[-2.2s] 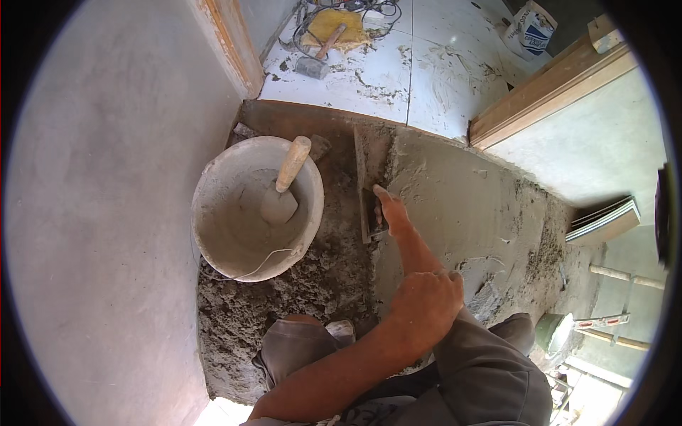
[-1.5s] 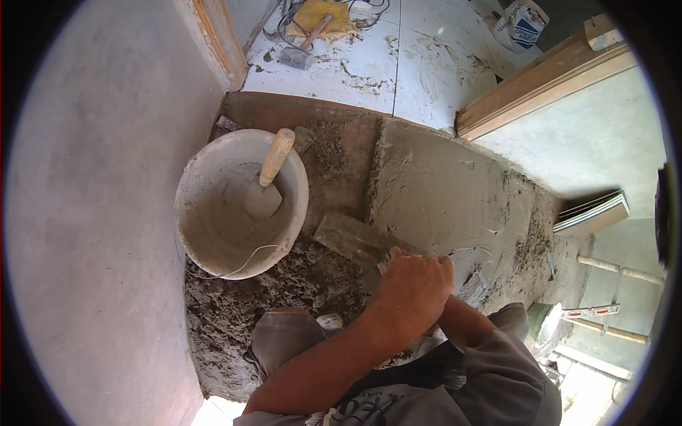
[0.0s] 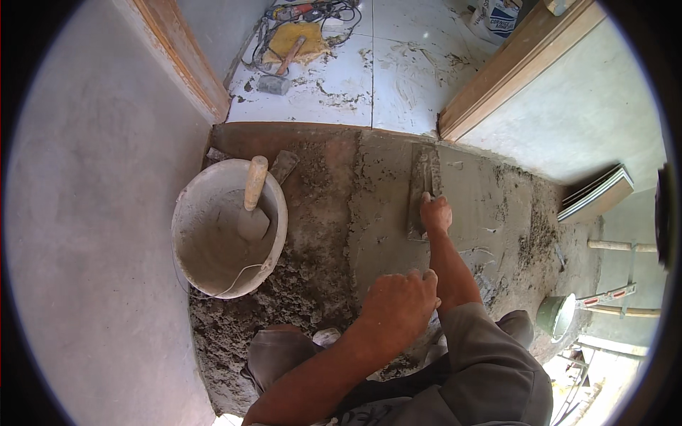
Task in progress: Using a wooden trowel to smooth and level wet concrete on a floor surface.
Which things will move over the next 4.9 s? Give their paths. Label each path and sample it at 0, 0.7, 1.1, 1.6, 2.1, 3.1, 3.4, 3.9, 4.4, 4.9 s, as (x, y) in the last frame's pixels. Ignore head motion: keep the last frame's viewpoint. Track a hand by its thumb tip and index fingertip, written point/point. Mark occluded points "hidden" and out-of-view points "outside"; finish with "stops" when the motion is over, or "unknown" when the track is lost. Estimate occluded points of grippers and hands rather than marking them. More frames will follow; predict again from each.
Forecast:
long rectangular wooden trowel: (425, 192) (434, 193) (433, 193) (445, 190) (462, 206) (469, 273) (378, 275) (482, 274) (472, 221) (435, 203)
left hand: (434, 304)/(422, 282) (438, 303)/(426, 280) (439, 304)/(428, 281) (447, 305)/(438, 283) (442, 311)/(431, 289) (424, 261)/(410, 240) (426, 251)/(410, 232) (448, 269)/(435, 247) (433, 279)/(422, 254) (458, 288)/(450, 268)
right hand: (422, 194)/(434, 203) (433, 194)/(444, 201) (436, 196)/(444, 206) (448, 193)/(457, 200) (468, 203)/(473, 216) (467, 282)/(474, 290) (371, 271)/(383, 270) (482, 278)/(483, 290) (475, 227)/(472, 241) (434, 211)/(442, 216)

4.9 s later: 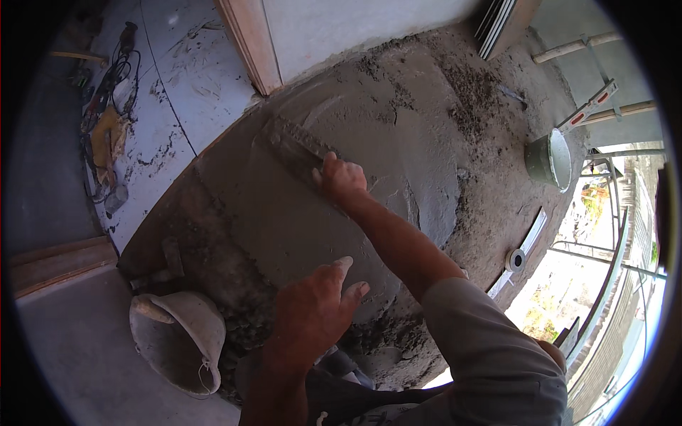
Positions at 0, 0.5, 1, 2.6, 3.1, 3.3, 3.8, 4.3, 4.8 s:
long rectangular wooden trowel: (312, 162) (397, 137) (349, 179) (282, 208) (332, 293) (292, 285) (314, 300) (289, 163) (282, 197)
left hand: (362, 285)/(343, 260) (342, 291)/(321, 264) (357, 307)/(339, 281) (375, 341)/(358, 316) (366, 372)/(354, 352) (405, 365)/(399, 348) (411, 368)/(401, 356) (409, 363)/(392, 340) (397, 359)/(375, 328)
right hand: (317, 172)/(332, 167) (398, 143)/(413, 151) (361, 191)/(380, 188) (291, 210)/(308, 199) (352, 303)/(359, 288) (314, 300)/(319, 286) (332, 306)/(339, 287) (299, 196)/(315, 184) (294, 206)/(315, 195)

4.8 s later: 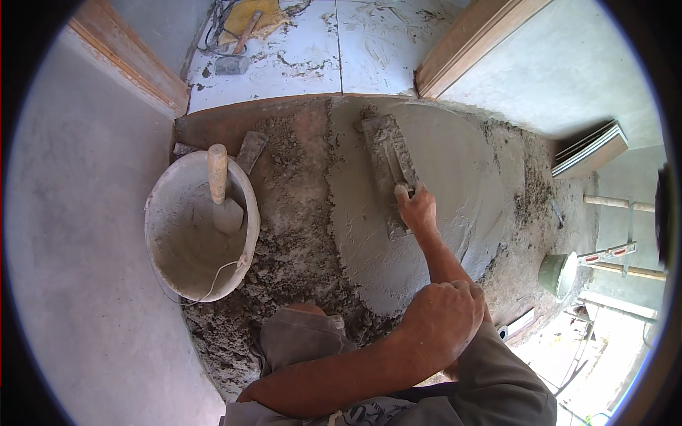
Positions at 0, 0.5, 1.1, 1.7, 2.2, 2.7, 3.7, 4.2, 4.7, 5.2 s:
long rectangular wooden trowel: (392, 174) (394, 162) (393, 187) (324, 285) (367, 252) (426, 202) (381, 156) (423, 157) (428, 156) (395, 154)
left hand: (468, 324)/(464, 292) (462, 307)/(453, 275) (461, 314)/(462, 290) (470, 327)/(472, 312) (464, 339)/(469, 310) (471, 338)/(468, 305) (467, 313)/(461, 276) stops
right hand: (400, 186)/(415, 190) (397, 163)/(409, 174) (385, 195)/(403, 193) (334, 310)/(346, 295) (381, 262)/(386, 262) (426, 207)/(439, 211) (389, 163)/(399, 169) (420, 161)/(431, 171) (429, 161)/(439, 170) (399, 161)/(409, 166)

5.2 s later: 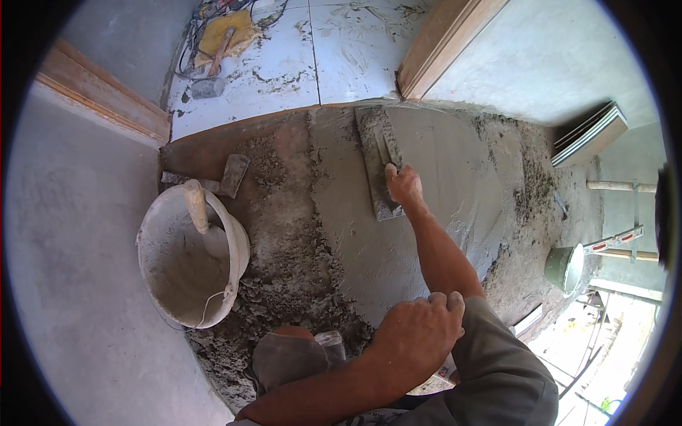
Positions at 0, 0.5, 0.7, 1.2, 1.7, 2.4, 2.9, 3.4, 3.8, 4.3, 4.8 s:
long rectangular wooden trowel: (382, 161) (418, 159) (395, 168) (390, 167) (403, 154) (375, 199) (384, 196) (425, 191) (380, 171) (379, 308) (500, 256)
left hand: (457, 333)/(450, 296) (461, 334)/(455, 296) (461, 335)/(454, 298) (461, 333)/(452, 302) (463, 330)/(456, 298) (464, 348)/(460, 313) (455, 355)/(452, 319) (391, 294)/(375, 261) (373, 267)/(352, 236) (398, 297)/(375, 254) (430, 319)/(417, 281)
right hand: (386, 169)/(397, 172) (418, 164)/(429, 173) (401, 172)/(413, 180) (392, 171)/(405, 180) (405, 156)/(417, 165) (393, 210)/(402, 209) (399, 208)/(410, 211) (435, 202)/(444, 204) (396, 176)/(405, 177) (399, 320)/(406, 307) (491, 278)/(482, 277)

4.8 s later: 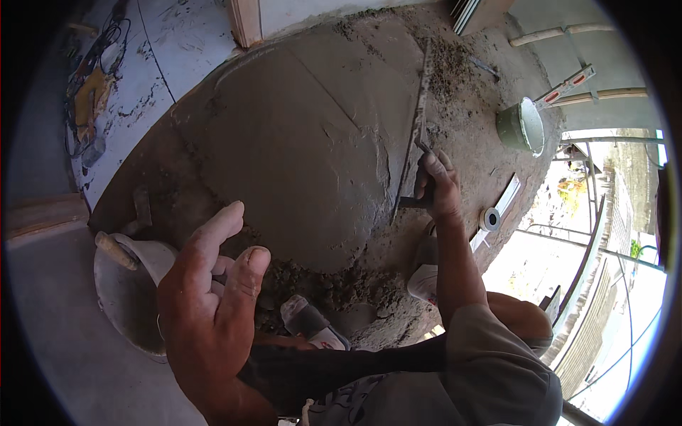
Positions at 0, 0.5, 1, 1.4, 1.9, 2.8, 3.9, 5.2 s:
long rectangular wooden trowel: (416, 138) (460, 171) (448, 187) (418, 178) (467, 158) (419, 145) (311, 152) (315, 262)
left hand: (260, 254)/(234, 216) (282, 281)/(246, 233) (303, 278)/(266, 231) (306, 279)/(276, 233) (305, 272)/(280, 227) (297, 277)/(280, 226) (280, 249)/(255, 205) (149, 247)/(135, 211)
right hand: (416, 167)/(410, 171) (457, 191)/(439, 190) (456, 196)/(444, 207) (431, 185)/(418, 198) (461, 166)/(468, 172) (425, 149)/(435, 161) (323, 155)/(336, 151) (339, 269)/(347, 250)

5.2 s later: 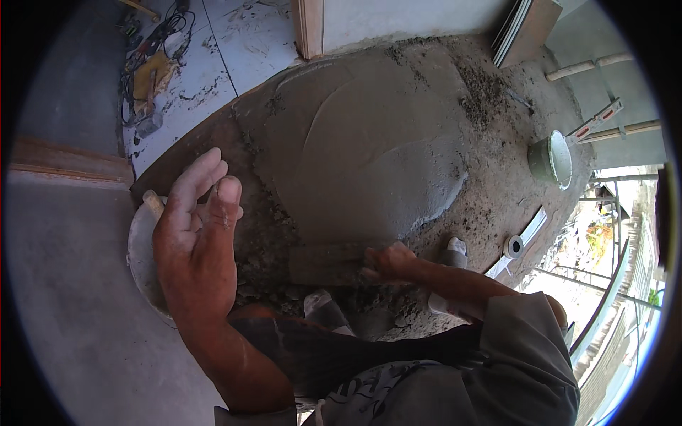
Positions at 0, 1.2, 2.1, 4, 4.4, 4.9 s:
long rectangular wooden trowel: (343, 263) (503, 175) stops
left hand: (230, 179)/(214, 159) (183, 133)/(158, 133) (219, 173)/(219, 167) (426, 160)/(410, 152) (429, 165)/(413, 156) (271, 238)/(243, 239)
right hand: (366, 271)/(375, 255) (507, 184)/(519, 185) (511, 264)/(512, 262) (547, 179)/(542, 179) (543, 163)/(539, 164) (502, 132)/(499, 136)

